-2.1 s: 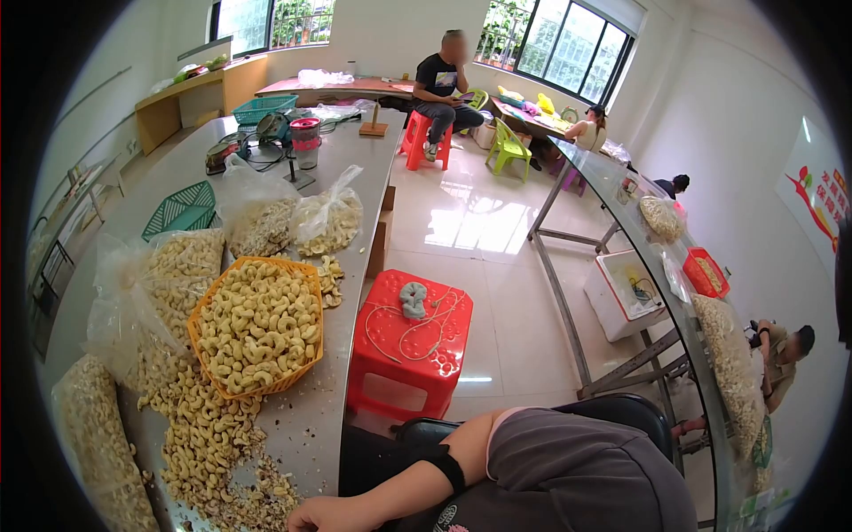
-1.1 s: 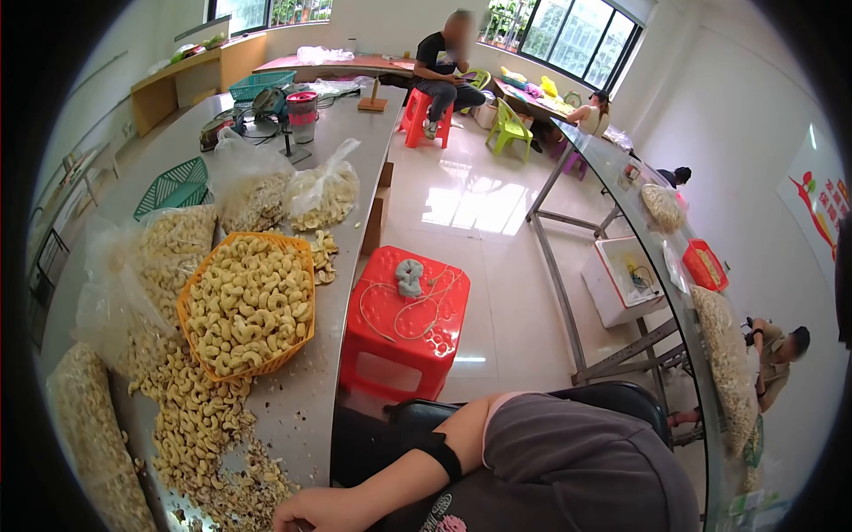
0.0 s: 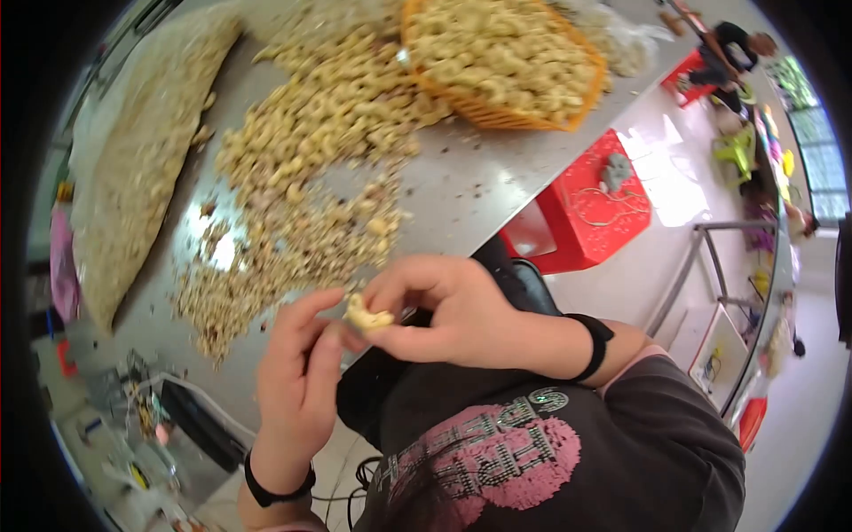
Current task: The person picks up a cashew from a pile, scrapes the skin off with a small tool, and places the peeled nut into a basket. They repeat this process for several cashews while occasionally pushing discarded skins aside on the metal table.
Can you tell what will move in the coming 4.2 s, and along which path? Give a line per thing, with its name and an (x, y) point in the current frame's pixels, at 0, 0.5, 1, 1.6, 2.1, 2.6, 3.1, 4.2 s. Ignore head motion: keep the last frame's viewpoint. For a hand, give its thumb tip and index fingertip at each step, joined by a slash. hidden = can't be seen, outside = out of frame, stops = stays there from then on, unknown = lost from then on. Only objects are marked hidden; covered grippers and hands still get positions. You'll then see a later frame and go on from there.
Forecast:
small wooden-handled peeling knife: (338, 317) (341, 347) (352, 355) (329, 346) (341, 362) (346, 346) (312, 334) (339, 357)
pale cashew: (365, 317) (368, 336) (372, 351) (365, 347) (367, 349) (366, 342) (348, 338) (362, 344)
left hand: (330, 337)/(330, 293) (346, 355)/(338, 306) (348, 367)/(353, 324) (329, 355)/(334, 311) (345, 377)/(343, 318) (339, 359)/(342, 316) (307, 343)/(313, 296) (342, 369)/(332, 305)
right hand: (379, 336)/(384, 320) (376, 354)/(383, 340) (382, 361)/(390, 349) (383, 368)/(380, 346) (381, 363)/(383, 348) (376, 353)/(383, 339) (361, 350)/(363, 337) (366, 327)/(354, 320)

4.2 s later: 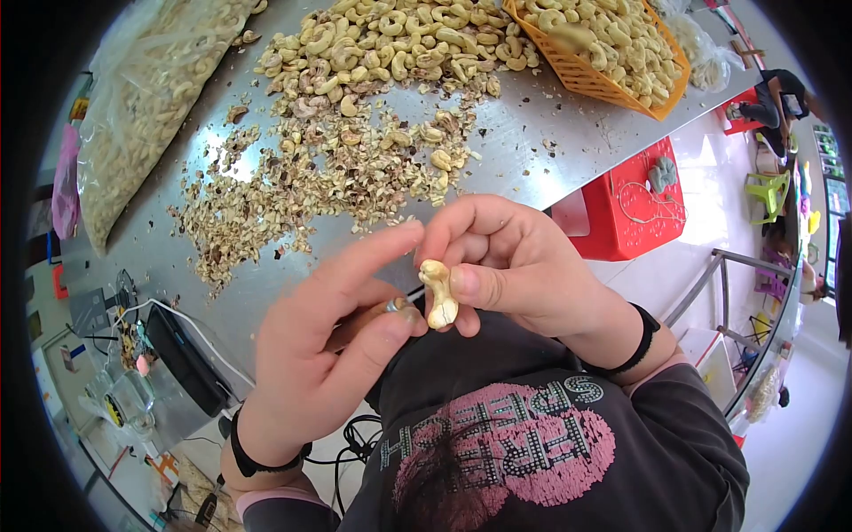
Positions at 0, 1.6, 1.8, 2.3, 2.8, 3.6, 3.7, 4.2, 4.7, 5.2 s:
small wooden-handled peeling knife: (395, 306) hidden hidden hidden hidden hidden (380, 269) (383, 249) (384, 244) (371, 245)
pale cashew: (438, 294) hidden hidden hidden hidden (415, 269) (417, 261) (438, 263) (435, 243) (624, 36)
left hand: (396, 322)/(400, 236) (384, 268)/(393, 253) (386, 269)/(387, 245) (380, 272)/(379, 241) (375, 275)/(382, 238) (369, 279)/(389, 225) (376, 283)/(402, 223) (376, 261)/(413, 224) (371, 259)/(410, 217) (365, 253)/(401, 223)
right hand: (452, 272)/(430, 261) (412, 326)/(416, 293) (417, 313)/(412, 291) (412, 299)/(416, 283) (409, 297)/(412, 283) (433, 295)/(431, 270) (435, 288)/(430, 260) (460, 274)/(449, 246) (464, 264)/(469, 239) (625, 58)/(639, 40)

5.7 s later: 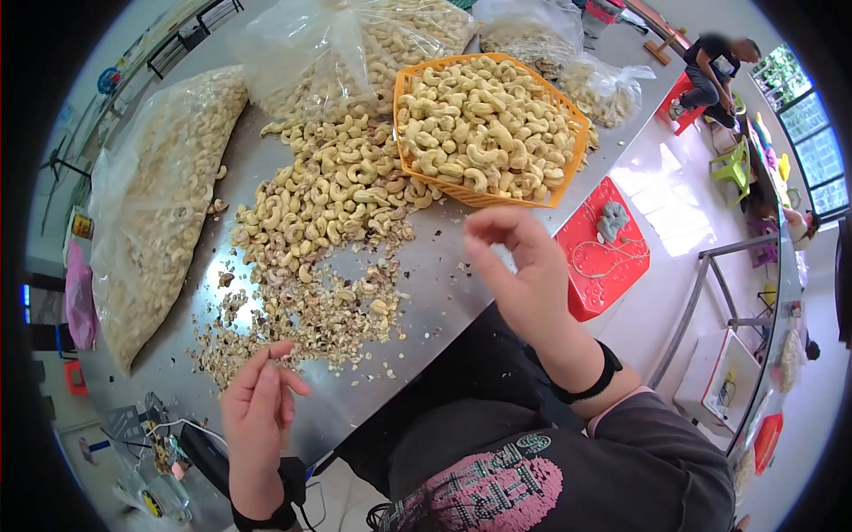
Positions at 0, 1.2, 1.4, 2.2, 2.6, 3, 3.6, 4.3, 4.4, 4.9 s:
small wooden-handled peeling knife: (274, 362) (329, 361) (332, 371) (338, 382) (339, 388) (366, 391) (376, 389) (366, 396) (366, 396) (360, 381)
pale cashew: hidden (370, 347) (367, 367) (371, 369) (384, 384) (382, 368) (386, 377) stops
left hand: (269, 368)/(286, 346) (343, 367)/(349, 346) (349, 374)/(351, 357) (367, 390)/(364, 373) (365, 397)/(365, 374) (364, 402)/(354, 354) (369, 396)/(365, 364) (372, 405)/(363, 360) (372, 404)/(366, 361) (357, 399)/(356, 363)
right hand: (474, 245)/(482, 224) (402, 353)/(394, 340) (392, 376)/(387, 364) (379, 371)/(378, 360) (390, 399)/(389, 383) (388, 396)/(386, 373) (386, 404)/(384, 380) stops

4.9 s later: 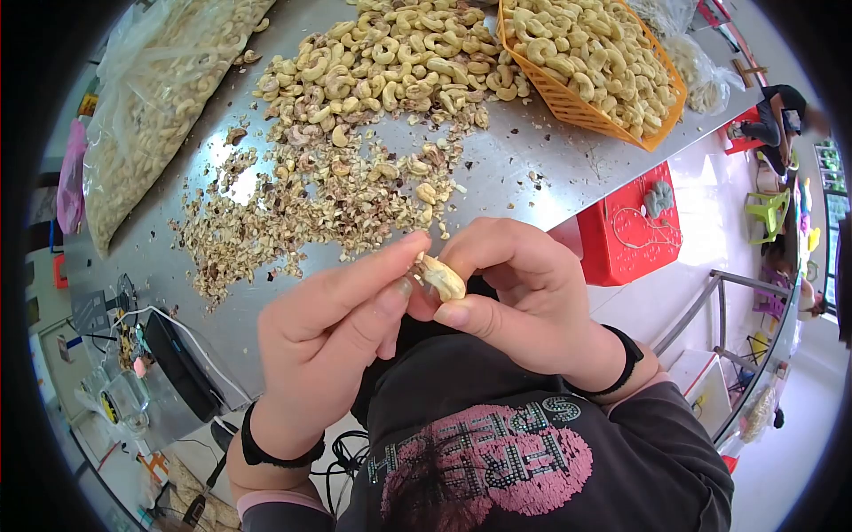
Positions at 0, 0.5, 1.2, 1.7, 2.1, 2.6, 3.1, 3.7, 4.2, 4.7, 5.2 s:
small wooden-handled peeling knife: (406, 277) (408, 284) (400, 286) (389, 277) (400, 287) (382, 271) (383, 257) (382, 253) (398, 256) (371, 245) (354, 281)
pale cashew: (442, 278) (445, 269) (441, 270) (434, 277) (434, 272) (434, 266) (432, 251) (440, 232) (429, 236) (531, 123) hidden
left hand: (394, 304)/(407, 248) (409, 305)/(413, 234) (404, 301)/(405, 230) (394, 300)/(399, 231) (401, 304)/(404, 232) (382, 287)/(393, 223) (374, 277)/(406, 227) (375, 269)/(396, 221) (394, 274)/(404, 212) (370, 247)/(394, 199) (351, 238)/(363, 183)

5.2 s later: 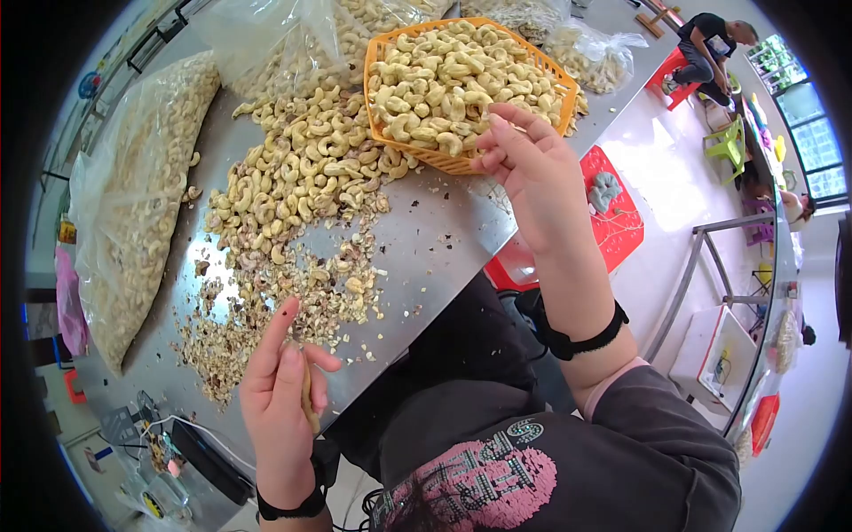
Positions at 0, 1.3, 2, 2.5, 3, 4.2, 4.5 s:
small wooden-handled peeling knife: (302, 376) (245, 262) (263, 262) (319, 269) (319, 320) (353, 385) (355, 380)
cashew with patches of skin: hidden (258, 256) (286, 253) (337, 267) (356, 310) (377, 351) (371, 351)
left hand: (290, 347)/(290, 303) (262, 265)/(253, 252) (291, 266)/(276, 259) (334, 275)/(329, 262) (347, 327)/(341, 306) (361, 396)/(365, 347) (360, 389)/(364, 353)
right hand: (504, 117)/(492, 115) (413, 274)/(403, 260) (407, 283)/(400, 270) (408, 292)/(401, 279) (368, 322)/(350, 301) (383, 387)/(362, 332) (368, 382)/(365, 336)

